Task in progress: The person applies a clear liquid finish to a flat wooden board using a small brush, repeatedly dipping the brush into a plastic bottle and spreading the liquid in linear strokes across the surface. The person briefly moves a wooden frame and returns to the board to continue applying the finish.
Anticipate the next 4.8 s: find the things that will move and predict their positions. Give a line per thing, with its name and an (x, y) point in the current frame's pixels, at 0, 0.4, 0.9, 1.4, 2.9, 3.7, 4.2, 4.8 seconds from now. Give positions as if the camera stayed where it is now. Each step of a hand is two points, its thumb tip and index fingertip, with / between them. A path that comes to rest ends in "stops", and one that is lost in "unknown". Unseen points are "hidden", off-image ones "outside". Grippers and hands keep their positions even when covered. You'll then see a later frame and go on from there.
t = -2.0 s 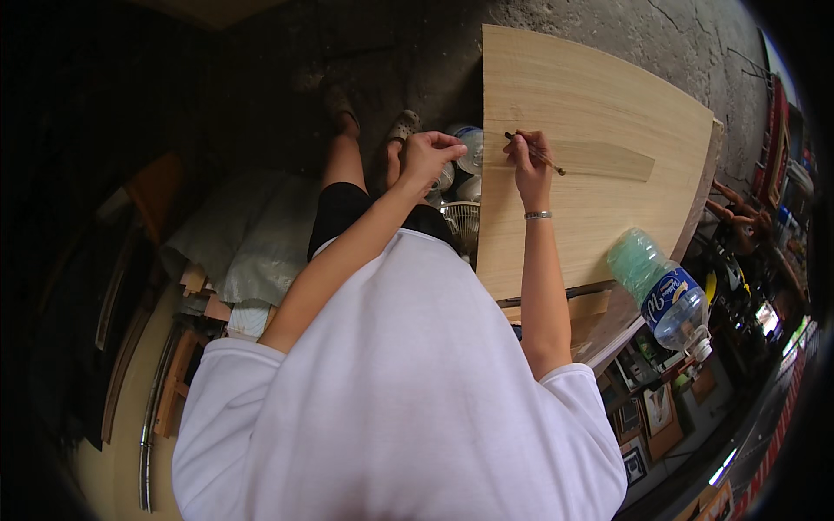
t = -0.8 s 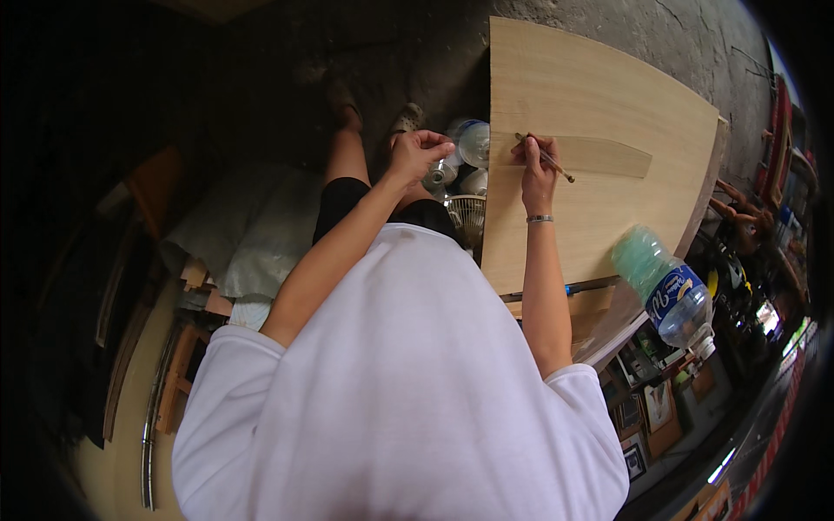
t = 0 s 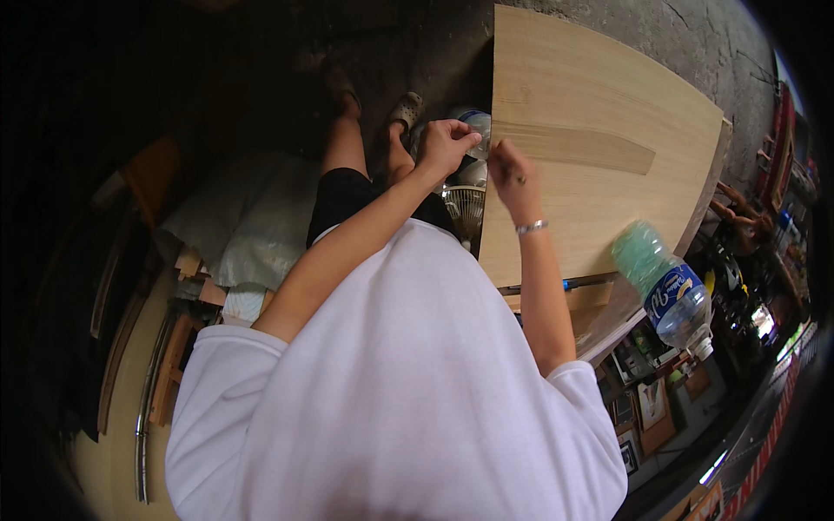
pen-like glass cutter with brass end: (512, 167) (547, 150) (546, 148) (522, 138) (518, 142) (547, 154) (518, 144) (551, 156)
stack of small clear glass pieces: (474, 141) (455, 143) (453, 145) (472, 144) (476, 148) (461, 150) (474, 152) (442, 154)
left hand: (479, 136)/(472, 133) (459, 141)/(456, 136) (451, 139)/(449, 137) (478, 141)/(471, 137) (481, 143)/(474, 141) (462, 149)/(457, 146) (484, 148)/(476, 144) (444, 151)/(439, 146)
right hand: (490, 157)/(497, 156) (532, 131)/(530, 132) (531, 130)/(528, 127) (505, 129)/(511, 130) (501, 137)/(508, 134) (529, 137)/(527, 138) (503, 140)/(509, 137) (540, 137)/(536, 136)

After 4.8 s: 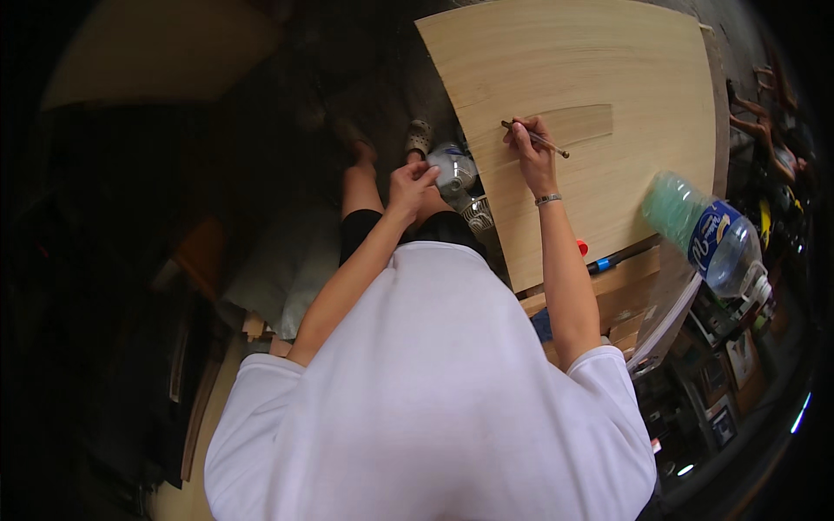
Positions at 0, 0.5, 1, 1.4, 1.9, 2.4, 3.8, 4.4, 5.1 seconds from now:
pen-like glass cutter with brass end: (536, 139) (556, 232) (567, 293) (565, 279) (575, 240) (556, 181) (532, 179) (510, 143) (508, 138)
stack of small clear glass pieces: (439, 173) (654, 181) (730, 241) hidden hidden hidden hidden hidden hidden
left hand: (438, 170)/(435, 167) (651, 185)/(643, 177) (740, 246)/(731, 238) (733, 241)/(726, 236) (435, 107)/(433, 105) (458, 157)/(451, 149) (464, 164)/(461, 162) (424, 169)/(423, 167) (443, 153)/(439, 149)
right hand: (517, 125)/(514, 125) (557, 211)/(550, 209) (576, 277)/(571, 273) (572, 269)/(563, 266) (576, 218)/(567, 218) (538, 160)/(534, 160) (507, 164)/(506, 166) (493, 132)/(492, 135) (494, 127)/(490, 131)

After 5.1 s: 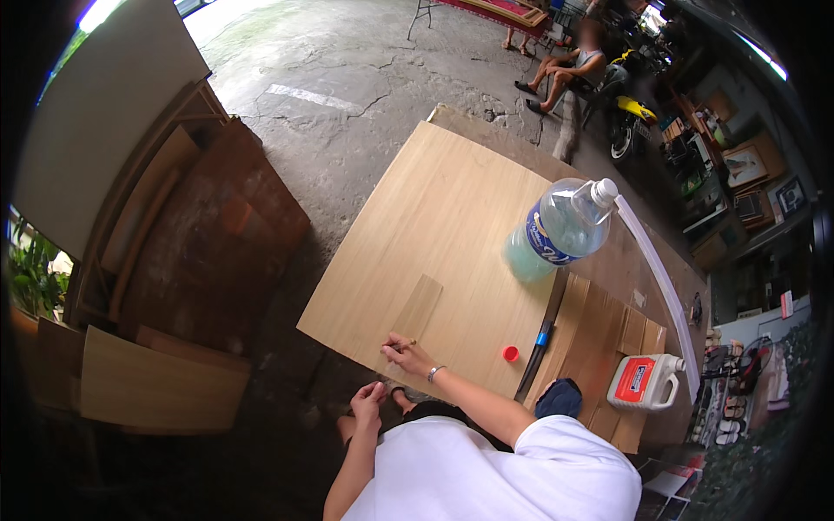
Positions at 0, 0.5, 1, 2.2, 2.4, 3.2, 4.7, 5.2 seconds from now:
pen-like glass cutter with brass end: (399, 345) (410, 351) (410, 359) (396, 341) (389, 346) (403, 338) (413, 336) (403, 355)
long clear glass strip: (413, 317) (413, 317) (413, 317) (392, 335) (387, 339) (373, 358) (373, 358) (387, 356)
stack of small clear glass pieces: hidden hidden hidden (390, 373) (391, 374) (388, 394) (388, 397) (399, 383)
left hand: (380, 383)/(378, 382) (384, 375)/(381, 376) (375, 375)/(371, 376) (388, 370)/(388, 371) (389, 369)/(388, 370) (385, 391)/(386, 391) (387, 395)/(388, 394) (397, 379)/(395, 380)
right hand: (383, 348)/(387, 350) (393, 350)/(396, 352) (402, 357)/(405, 357) (383, 351)/(386, 349) (380, 354)/(382, 351) (388, 341)/(387, 342) (398, 340)/(397, 339) (392, 361)/(393, 358)

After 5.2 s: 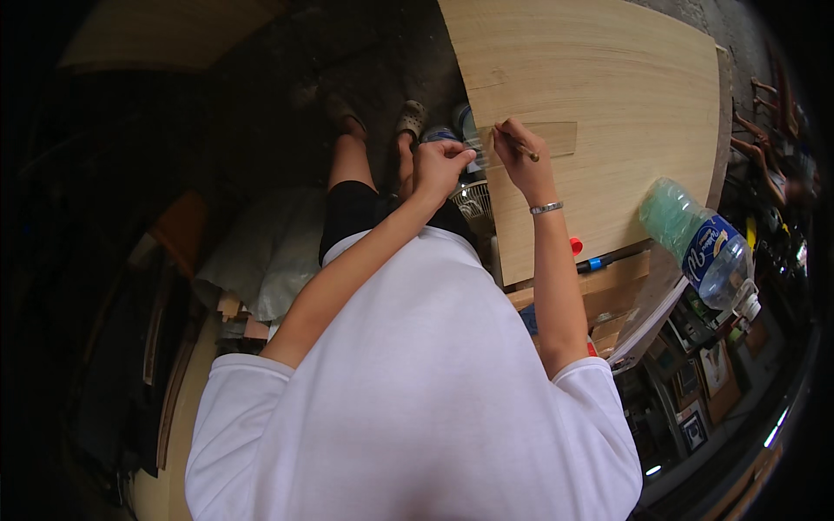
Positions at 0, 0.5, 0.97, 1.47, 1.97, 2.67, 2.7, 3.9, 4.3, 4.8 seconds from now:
pen-like glass cutter with brass end: (517, 145) (517, 197) (546, 150) (521, 146) (554, 167) (526, 153) (526, 152) (532, 166) (525, 161) (555, 227)
long clear glass strip: (528, 141) (522, 144) (518, 143) (517, 144) (504, 150) (505, 150) (505, 150) (494, 159) (490, 157) hidden
stack of small clear glass pieces: (470, 159) (469, 159) (450, 162) (473, 161) (464, 167) (476, 167) (476, 167) (475, 173) (479, 171) (469, 175)
left hand: (476, 153)/(468, 150) (472, 154)/(468, 151) (449, 161)/(447, 158) (478, 153)/(473, 152) (465, 163)/(461, 161) (480, 159)/(474, 158) (480, 159)/(474, 158) (479, 166)/(472, 164) (484, 166)/(479, 163) (472, 166)/(469, 164)
right hand: (498, 136)/(504, 135) (501, 176)/(505, 177) (522, 134)/(519, 133) (499, 137)/(505, 136) (523, 157)/(521, 156) (504, 143)/(510, 143) (503, 143)/(509, 142) (511, 152)/(514, 150) (504, 155)/(510, 152) (534, 204)/(526, 207)

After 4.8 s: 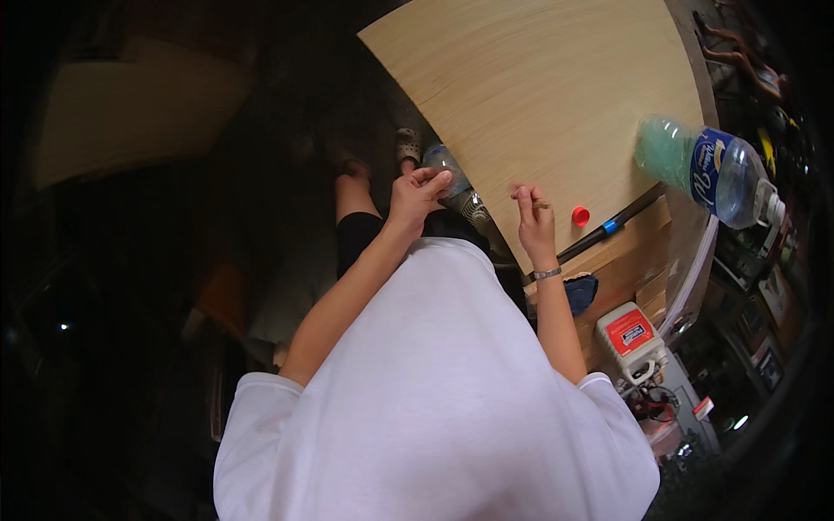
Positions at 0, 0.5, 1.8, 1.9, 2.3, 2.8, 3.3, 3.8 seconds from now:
pen-like glass cutter with brass end: (532, 201) (529, 199) (585, 199) stops
stack of small clear glass pieces: (451, 181) (483, 168) (412, 125) (423, 127) (599, 121) (722, 148) (724, 161) hidden
left hand: (449, 172)/(449, 171) (480, 157)/(477, 155) (412, 120)/(409, 119) (428, 117)/(426, 115) (607, 115)/(598, 111) (724, 154)/(715, 148) (730, 162)/(717, 154) (620, 101)/(612, 102)
right hand: (518, 187)/(515, 193) (502, 196)/(495, 192) (506, 142)/(515, 140) (561, 141)/(570, 142) (727, 185)/(719, 198) (686, 212)/(682, 214) (664, 232)/(661, 233) (664, 233)/(660, 234)

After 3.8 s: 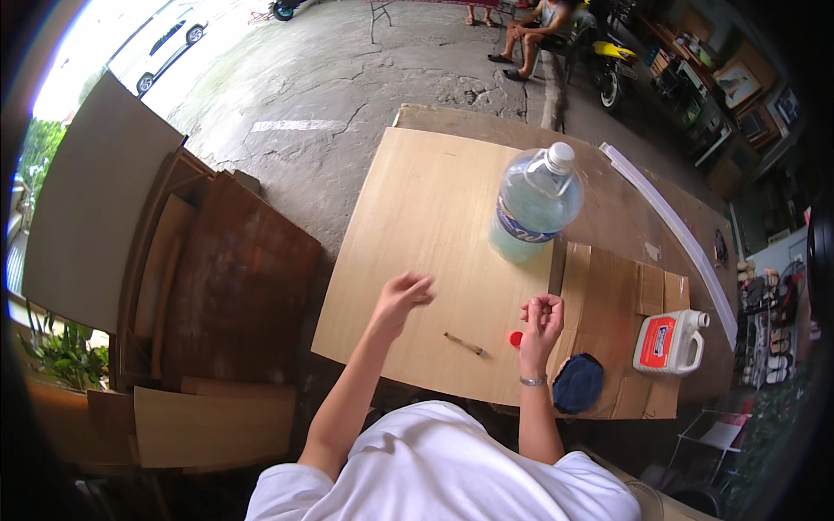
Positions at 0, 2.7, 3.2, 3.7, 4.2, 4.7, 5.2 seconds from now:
left hand: (426, 279)/(428, 281) (313, 113)/(313, 120) (338, 90)/(336, 96) (354, 70)/(351, 74) (391, 1)/(390, 4) outside outside

